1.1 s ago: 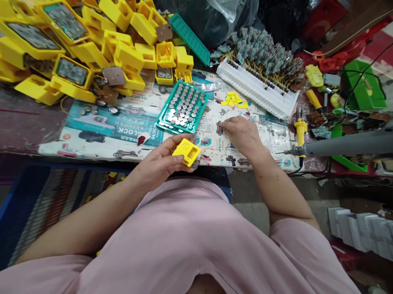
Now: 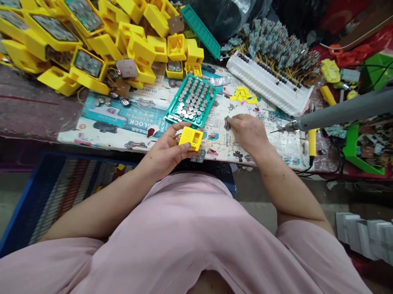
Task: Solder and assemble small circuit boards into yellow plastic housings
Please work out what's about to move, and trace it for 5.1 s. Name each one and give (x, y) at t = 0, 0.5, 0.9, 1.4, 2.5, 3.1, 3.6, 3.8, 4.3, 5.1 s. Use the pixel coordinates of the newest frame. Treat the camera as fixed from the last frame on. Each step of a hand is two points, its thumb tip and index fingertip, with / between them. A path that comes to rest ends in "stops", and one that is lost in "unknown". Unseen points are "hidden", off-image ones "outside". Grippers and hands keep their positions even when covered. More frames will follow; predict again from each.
yellow plastic housing: (191, 139) (198, 137) (197, 139) (196, 139) (189, 139) (186, 141) (192, 140) (196, 139) (199, 140) (201, 137)
silver button cell: hidden (205, 136) (205, 138) (202, 139) (194, 136) hidden hidden hidden hidden hidden
silver button cell: hidden hidden hidden hidden hidden (211, 110) (216, 132) (212, 138) (206, 140) (206, 136)
left hand: (195, 144)/(189, 125) (208, 144)/(196, 126) (208, 147)/(198, 130) (204, 146)/(193, 129) (196, 142)/(185, 128) (196, 139)/(184, 129) (202, 141)/(189, 129) (208, 143)/(195, 129) (208, 146)/(200, 132) (210, 141)/(198, 127)
right hand: (234, 123)/(228, 125) (211, 145)/(199, 141) (212, 144)/(200, 142) (215, 144)/(203, 141) (215, 126)/(206, 124) (214, 112)/(212, 112) (216, 134)/(216, 130) (214, 142)/(210, 138) (210, 144)/(205, 141) (230, 129)/(226, 125)

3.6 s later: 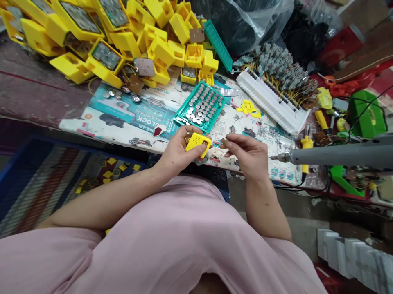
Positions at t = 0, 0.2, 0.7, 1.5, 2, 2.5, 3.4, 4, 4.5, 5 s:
yellow plastic housing: (199, 145) (204, 144) (206, 146) (208, 143) (201, 142) (209, 132) (208, 135) (212, 135) (206, 132) (208, 139)
small brown circuit board: hidden hidden hidden hidden (208, 159) (215, 153) (222, 155) (224, 152) (227, 146) (235, 141)
silver button cell: (223, 140) (220, 145) (213, 147) (213, 142) hidden hidden hidden hidden hidden hidden
left hand: (210, 147)/(198, 134) (215, 149)/(203, 134) (214, 152)/(208, 138) (218, 148)/(206, 132) (215, 142)/(200, 129) (218, 131)/(206, 120) (211, 129)/(210, 127) (217, 140)/(208, 123) (209, 134)/(204, 123) (213, 139)/(207, 127)
right hand: (224, 142)/(223, 138) (222, 149)/(218, 146) (216, 150)/(212, 147) (237, 139)/(233, 135) (232, 147)/(226, 147) (216, 156)/(211, 148) (221, 160)/(216, 147) (224, 153)/(221, 142) (236, 152)/(229, 139) (245, 143)/(234, 150)

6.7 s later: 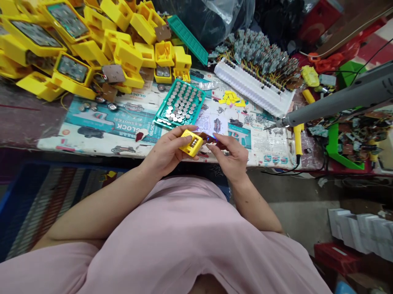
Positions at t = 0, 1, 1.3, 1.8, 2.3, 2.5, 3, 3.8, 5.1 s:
yellow plastic housing: (192, 143) (208, 147) (199, 142) (182, 147) (190, 132) (192, 129) (198, 134) (202, 140) (213, 140)
small brown circuit board: (208, 138) (205, 159) hidden hidden hidden hidden hidden hidden (207, 153)
small yellow battery cover: hidden hidden hidden hidden (238, 78) (214, 127) (207, 140) (208, 134) (214, 140)
left hand: (197, 139)/(197, 129) (211, 145)/(209, 132) (204, 139)/(201, 132) (189, 132)/(192, 129) (198, 135)/(191, 120) (200, 133)/(191, 119) (206, 140)/(197, 123) (210, 140)/(202, 127) (213, 140)/(206, 120)
right hand: (210, 145)/(209, 135) (235, 147)/(236, 141) (229, 152)/(225, 144) (217, 97)/(217, 106) (232, 87)/(226, 84) (217, 131)/(214, 118) (213, 145)/(209, 138) (213, 144)/(206, 140) (226, 158)/(227, 134)

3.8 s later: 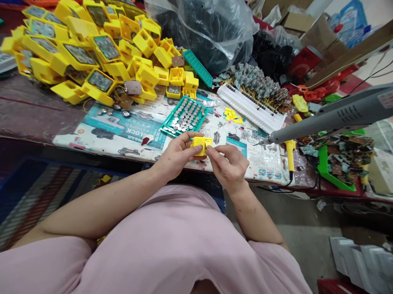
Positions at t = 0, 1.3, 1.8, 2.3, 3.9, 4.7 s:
yellow plastic housing: (202, 147) (209, 148) (211, 157) (214, 153) (207, 151) (207, 151)
small brown circuit board: hidden (206, 160) (206, 176) (210, 173) stops
grey electric screwdriver: (341, 114) (341, 114) (355, 123) outside (382, 120) (357, 119)
left hand: (209, 148)/(203, 137) (212, 148)/(207, 132) (219, 157)/(214, 154) (215, 151)/(215, 144) (348, 125)/(374, 88) (245, 146)/(245, 146)
right hand: (211, 153)/(206, 148) (222, 165)/(224, 144) (342, 142)/(282, 152) (293, 183)/(290, 142) unknown

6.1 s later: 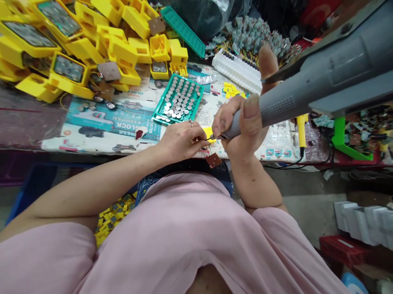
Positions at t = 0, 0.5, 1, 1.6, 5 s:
yellow plastic housing: (207, 134) (207, 136) (208, 136) (207, 130) (187, 141)
grey electric screwdriver: (319, 86) hidden hidden (350, 104) (284, 64)
left hand: (207, 141)/(203, 140) (209, 143)/(211, 114) (209, 142)/(212, 118) (209, 120)/(217, 127) (191, 147)/(211, 132)

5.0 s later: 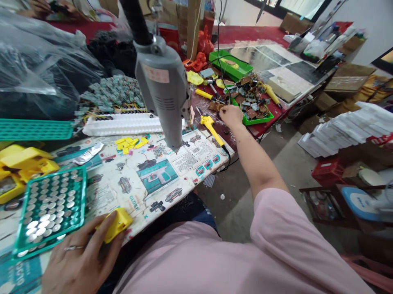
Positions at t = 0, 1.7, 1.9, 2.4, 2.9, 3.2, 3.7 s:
yellow plastic housing: (117, 225) hidden (116, 221) (116, 221) (116, 221) (119, 219) (124, 217)
yellow soldering iron: (210, 127) (210, 127) (210, 127) (210, 127) (210, 127) (217, 133) (228, 136)
small round speaker: hidden (238, 117) (196, 194) (175, 206) (161, 192) stops
right hand: (221, 111)/(219, 112) (240, 116)/(241, 112) (203, 188)/(199, 186) (179, 203)/(169, 205) unknown

